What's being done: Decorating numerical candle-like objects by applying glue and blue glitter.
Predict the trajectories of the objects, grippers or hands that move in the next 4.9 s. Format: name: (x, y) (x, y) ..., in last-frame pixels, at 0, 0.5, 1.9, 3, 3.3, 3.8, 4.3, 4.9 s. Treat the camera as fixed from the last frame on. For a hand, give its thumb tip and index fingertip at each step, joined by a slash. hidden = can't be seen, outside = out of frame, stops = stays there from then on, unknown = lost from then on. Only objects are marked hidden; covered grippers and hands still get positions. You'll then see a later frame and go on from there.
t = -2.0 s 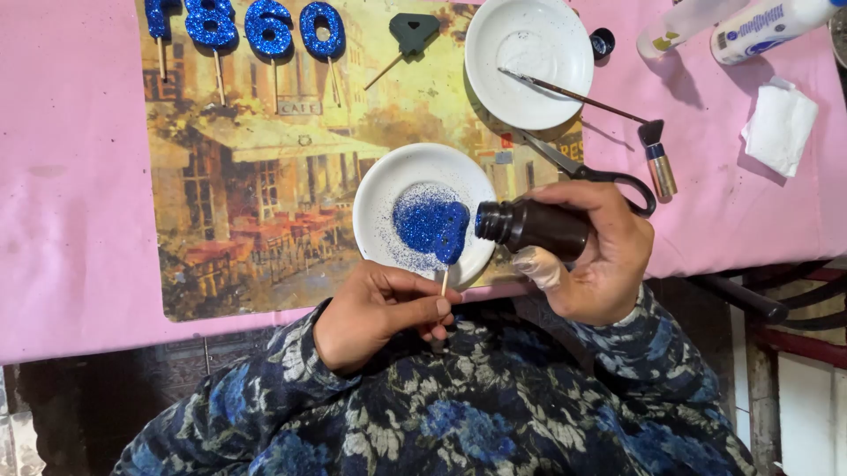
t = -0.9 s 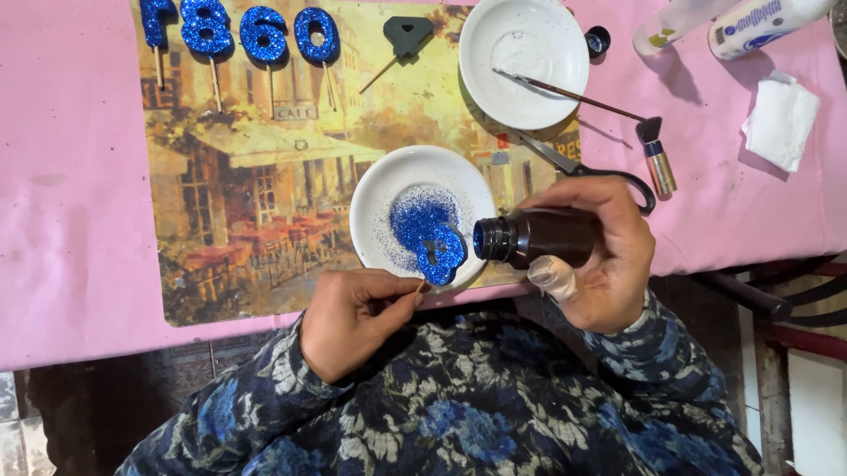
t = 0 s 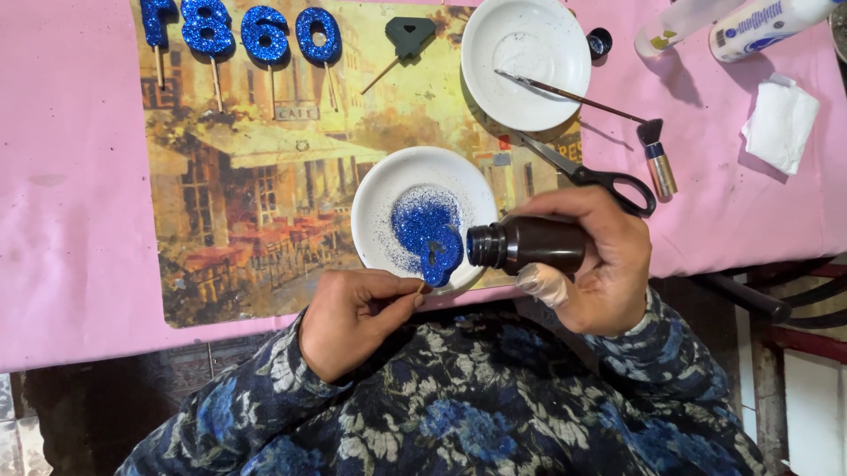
dark brown glitter bottle: (529, 245) (550, 242) (540, 247) (524, 246) (521, 246) (522, 241) (527, 239) (544, 236)
left hand: (417, 301)/(426, 284) (405, 285)/(415, 272) (388, 255)/(397, 234) (380, 256)/(390, 228) (380, 256)/(390, 228) (380, 253)/(388, 229) (377, 254)/(387, 228) (383, 259)/(389, 238)
right hand: (517, 278)/(527, 206) (544, 263)/(561, 192) (534, 282)/(550, 193) (523, 277)/(529, 199) (522, 274)/(518, 214) (519, 269)/(526, 197) (527, 265)/(525, 207) (528, 263)/(555, 206)

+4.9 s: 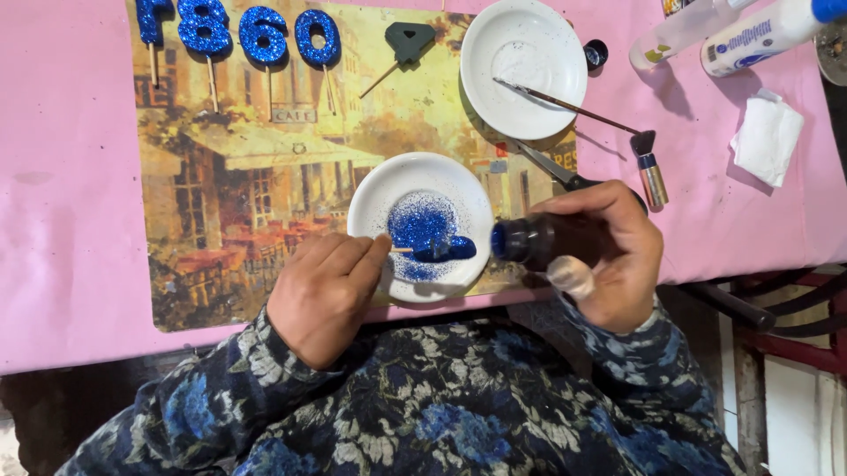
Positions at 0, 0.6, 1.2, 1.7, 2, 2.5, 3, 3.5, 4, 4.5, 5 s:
blue glitter number candle on a stick: (443, 249) (417, 215) (420, 212) (416, 206) (415, 200) (423, 206) stops
dark brown glitter bottle: (545, 241) (637, 212) (702, 168) (695, 166) stops
thin brown-handled paintbrush: (566, 106) (566, 106) (566, 106) (566, 106) (566, 106) (576, 77) (611, 57) (610, 67) (622, 61) (612, 79) (625, 83)
left hand: (381, 261)/(387, 239) (389, 271)/(396, 266) (395, 269)/(403, 273) (395, 274)/(414, 280) (396, 270)/(415, 279) (397, 281)/(417, 292) stops
right hand: (528, 268)/(556, 211) (628, 223)/(650, 191) (668, 157)/(723, 155) (710, 201)/(735, 189) (594, 132)/(591, 107) (592, 88)/(591, 75) (616, 60)/(606, 62) (627, 66)/(613, 67) (638, 62)/(622, 64) (636, 86)/(623, 86) (614, 86)/(609, 88)

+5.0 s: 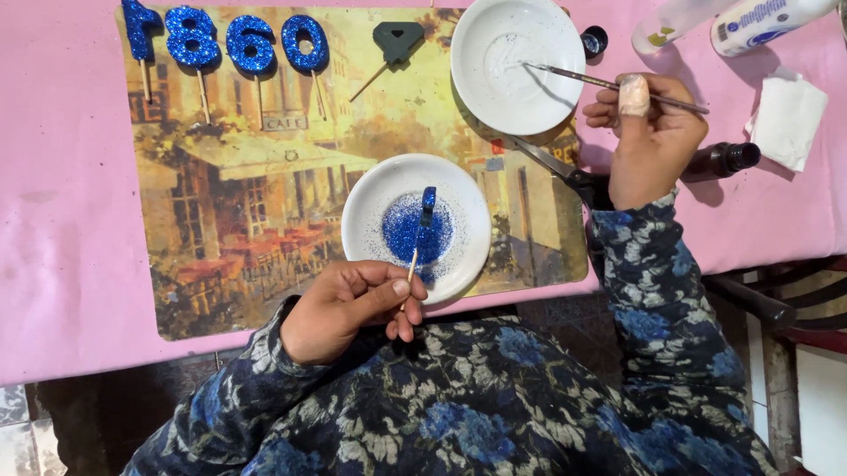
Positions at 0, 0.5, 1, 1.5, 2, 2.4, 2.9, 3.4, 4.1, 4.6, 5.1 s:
blue glitter number candle on a stick: (426, 216) (426, 216) (444, 235) (442, 248) (440, 264) (439, 265) (441, 266) (443, 263) (438, 255) stops
thin brown-handled paintbrush: (614, 87) (634, 90) (632, 233) (606, 270) (590, 295) (584, 307) (589, 328) (572, 266) (572, 307) (563, 316) (566, 313)
left hand: (407, 287)/(424, 297) (404, 288)/(423, 297) (422, 302)/(441, 307) (421, 300)/(439, 308) (420, 292)/(434, 302) (420, 294)/(435, 299) (419, 293)/(435, 298) (417, 292)/(431, 287) stops
right hand: (623, 80)/(618, 82) (651, 110)/(650, 92) (664, 246)/(668, 229) (617, 314)/(633, 263) (595, 340)/(622, 288) (588, 330)/(533, 304) (584, 327)/(532, 320) (597, 308)/(587, 264) (580, 356)/(582, 302) (594, 339)/(576, 315) (592, 345)/(580, 315)

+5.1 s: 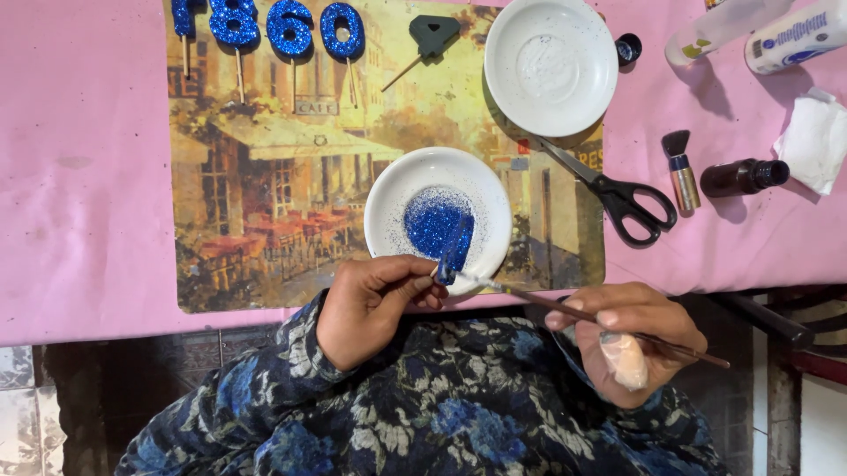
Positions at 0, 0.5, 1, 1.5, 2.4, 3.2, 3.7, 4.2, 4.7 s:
blue glitter number candle on a stick: (455, 249) (454, 249) (453, 249) (445, 227) (446, 225) (454, 229) (458, 236) stops
thin brown-handled paintbrush: (589, 319) (580, 318) (587, 306) (708, 214) (628, 94) (666, 265) (646, 287) (619, 282) (620, 282)
left hand: (430, 281)/(446, 278) (430, 280)/(447, 277) (429, 280)/(443, 279) (427, 281)/(444, 288) (426, 279)/(442, 284) (432, 292)/(451, 301) (436, 302)/(453, 311) stops
right hand: (613, 354)/(602, 321) (603, 357)/(592, 323) (592, 352)/(591, 305) (718, 227)/(716, 196) (636, 97)/(634, 93) (673, 308)/(691, 252) (641, 321)/(665, 271) (614, 314)/(631, 267) (605, 326)/(635, 273)

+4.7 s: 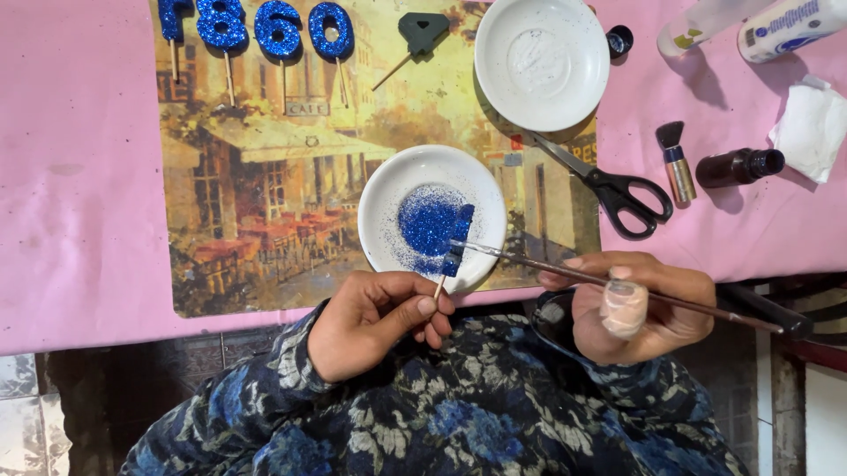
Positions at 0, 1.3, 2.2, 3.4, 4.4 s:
thin brown-handled paintbrush: (615, 284) (606, 296) (606, 298) (611, 277) (626, 269)
right hand: (601, 329)/(631, 274) (570, 323)/(608, 272) (573, 332)/(614, 282) (583, 294)/(612, 263) (613, 273)/(624, 257)

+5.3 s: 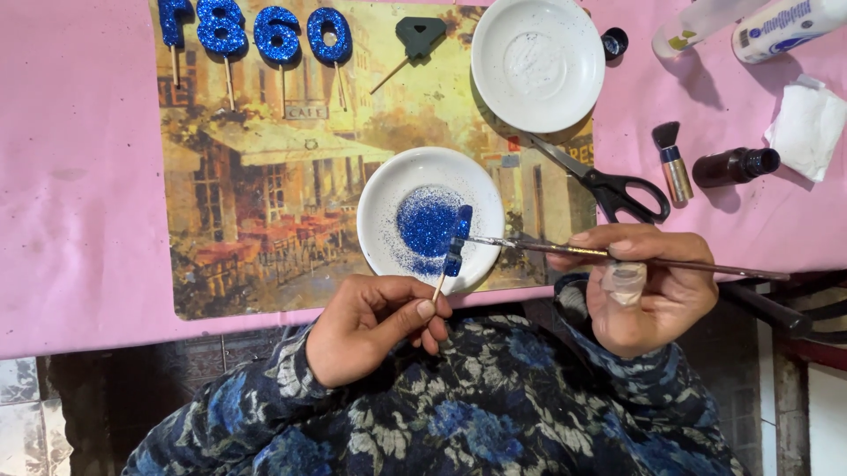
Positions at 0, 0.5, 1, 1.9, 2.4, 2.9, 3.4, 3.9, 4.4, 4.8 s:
blue glitter number candle on a stick: (458, 241) (460, 242) (456, 239) (451, 233) (450, 232) (444, 224) stops
thin brown-handled paintbrush: (625, 257) (630, 256) (634, 257) (705, 184) (627, 82) (643, 96) (615, 268) (580, 277) stops
right hand: (612, 279)/(625, 246) (615, 273)/(626, 243) (637, 283)/(644, 245) (697, 193)/(710, 187) (620, 80)/(626, 74) (672, 98)/(661, 91) (605, 323)/(623, 265) (582, 281)/(556, 274) (587, 270)/(550, 276) (571, 305)/(565, 272)

